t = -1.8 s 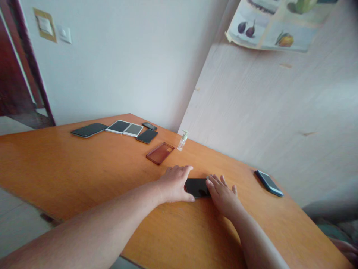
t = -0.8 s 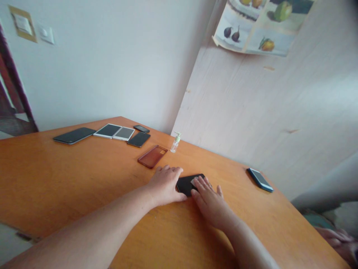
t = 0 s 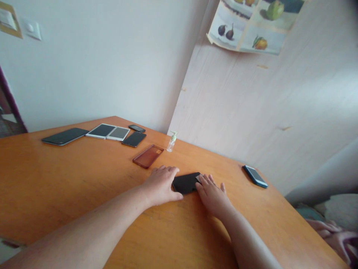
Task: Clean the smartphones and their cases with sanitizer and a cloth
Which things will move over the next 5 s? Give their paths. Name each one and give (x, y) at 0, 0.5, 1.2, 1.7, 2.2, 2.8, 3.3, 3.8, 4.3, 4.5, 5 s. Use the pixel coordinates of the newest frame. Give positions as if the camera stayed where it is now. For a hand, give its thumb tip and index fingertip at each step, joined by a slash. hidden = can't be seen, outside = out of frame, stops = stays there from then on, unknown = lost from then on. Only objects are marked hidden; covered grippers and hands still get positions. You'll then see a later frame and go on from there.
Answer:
black smartphone: (187, 183) (187, 183) (191, 183) (195, 185) (195, 186) (191, 182) (189, 180) (188, 180) (189, 180) (186, 181) (188, 186)
small white cleaning cloth: (199, 179) (199, 178) (179, 184) (181, 183) (183, 183) (179, 186) (177, 186) (178, 187) (178, 185) (196, 178) (195, 176)
left hand: (181, 198)/(179, 175) (181, 198)/(180, 175) (180, 196)/(181, 171) (182, 198)/(183, 169) (182, 200)/(183, 170) (181, 195)/(179, 169) (180, 192)/(177, 171) (176, 191)/(177, 175) (176, 191)/(177, 174) (176, 192)/(178, 175) (174, 192)/(180, 177)
right hand: (198, 186)/(197, 177) (197, 184)/(198, 176) (183, 190)/(179, 181) (181, 190)/(177, 179) (185, 190)/(182, 180) (182, 195)/(178, 184) (183, 202)/(177, 185) (183, 203)/(177, 186) (183, 199)/(178, 183) (195, 186)/(194, 177) (194, 183)/(192, 175)

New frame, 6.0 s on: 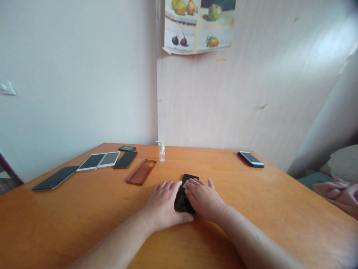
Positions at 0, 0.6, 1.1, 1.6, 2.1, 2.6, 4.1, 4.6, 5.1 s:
black smartphone: (186, 193) (182, 185) (181, 184) (182, 181) (185, 177) (184, 182) (186, 186) (189, 183) (184, 182)
small white cleaning cloth: (186, 185) (196, 181) (182, 183) (181, 178) (172, 185) (191, 171) (193, 171) (197, 174) (201, 175)
left hand: (191, 220)/(185, 186) (181, 201)/(173, 185) (176, 200)/(167, 192) (176, 198)/(174, 181) (174, 188)/(173, 178) (173, 189)/(173, 178) (173, 188)/(174, 178) (173, 187)/(173, 178) (171, 185)/(169, 176)
right hand: (187, 190)/(183, 188) (200, 181)/(196, 184) (185, 190)/(180, 183) (184, 190)/(180, 176) (176, 201)/(170, 183) (192, 185)/(189, 170) (198, 183)/(189, 170) (182, 201)/(172, 179) (203, 178)/(200, 180)

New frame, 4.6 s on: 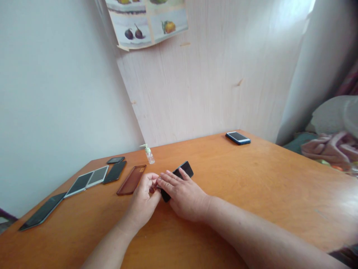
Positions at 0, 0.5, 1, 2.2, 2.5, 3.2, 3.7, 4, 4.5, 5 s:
black smartphone: (176, 179) (173, 180) (173, 181) (172, 184) (174, 184) (173, 186) (171, 178) (177, 168) (179, 162) (177, 167)
small white cleaning cloth: (185, 168) (190, 168) (188, 166) (185, 167) (187, 167) (191, 163) (199, 159) (199, 160) (198, 160) (194, 164)
left hand: (161, 188)/(159, 179) (159, 186)/(156, 178) (157, 185)/(153, 178) (158, 184)/(158, 177) (168, 200)/(164, 178) (169, 200)/(163, 180) (172, 189)/(163, 183) (180, 177)/(170, 171) (187, 169)/(174, 164) (160, 173)/(154, 173)
right hand: (172, 199)/(158, 181) (192, 170)/(191, 172) (186, 170)/(186, 172) (184, 169)/(184, 170) (186, 169)/(185, 170) (190, 164)/(191, 167) (199, 157)/(199, 160) (199, 157)/(199, 161) (198, 157)/(197, 157) (194, 162)/(192, 163)

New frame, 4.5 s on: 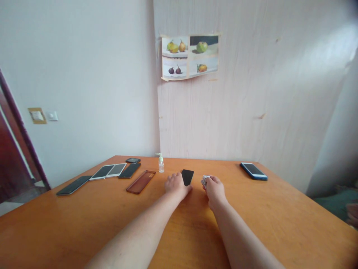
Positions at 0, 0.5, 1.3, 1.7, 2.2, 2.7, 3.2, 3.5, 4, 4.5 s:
small white cleaning cloth: (205, 181) (200, 184) (181, 199) stops
translucent brown phone case: (141, 182) (141, 182) (141, 185) (154, 209) stops
small clear sanitizer pump bottle: (161, 164) (161, 164) (161, 164) (161, 164) (161, 164) (160, 166) (173, 189) (170, 200) (171, 207) (172, 209)
left hand: (193, 187)/(181, 178) (167, 182)/(162, 181) (143, 195)/(135, 185) (142, 189)/(140, 193) stops
right hand: (205, 178)/(204, 178) (201, 182)/(198, 183) (188, 187)/(188, 183) (178, 179)/(180, 177) (162, 166)/(167, 160) (157, 164)/(163, 165) (165, 187)/(171, 190) (161, 193)/(168, 174) (165, 205)/(164, 190) (167, 205)/(164, 195)

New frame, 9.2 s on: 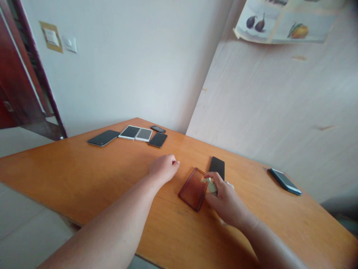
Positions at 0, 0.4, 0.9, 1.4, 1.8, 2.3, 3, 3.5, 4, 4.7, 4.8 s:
small clear sanitizer pump bottle: (216, 199) (216, 198) (215, 194) (215, 189) (219, 175) (199, 142) (189, 144) stops
right hand: (212, 195)/(205, 181) (212, 194)/(206, 180) (209, 190)/(208, 170) (207, 188)/(222, 162) (214, 170)/(224, 154) (194, 140)/(208, 132) (185, 143)/(194, 134) unknown

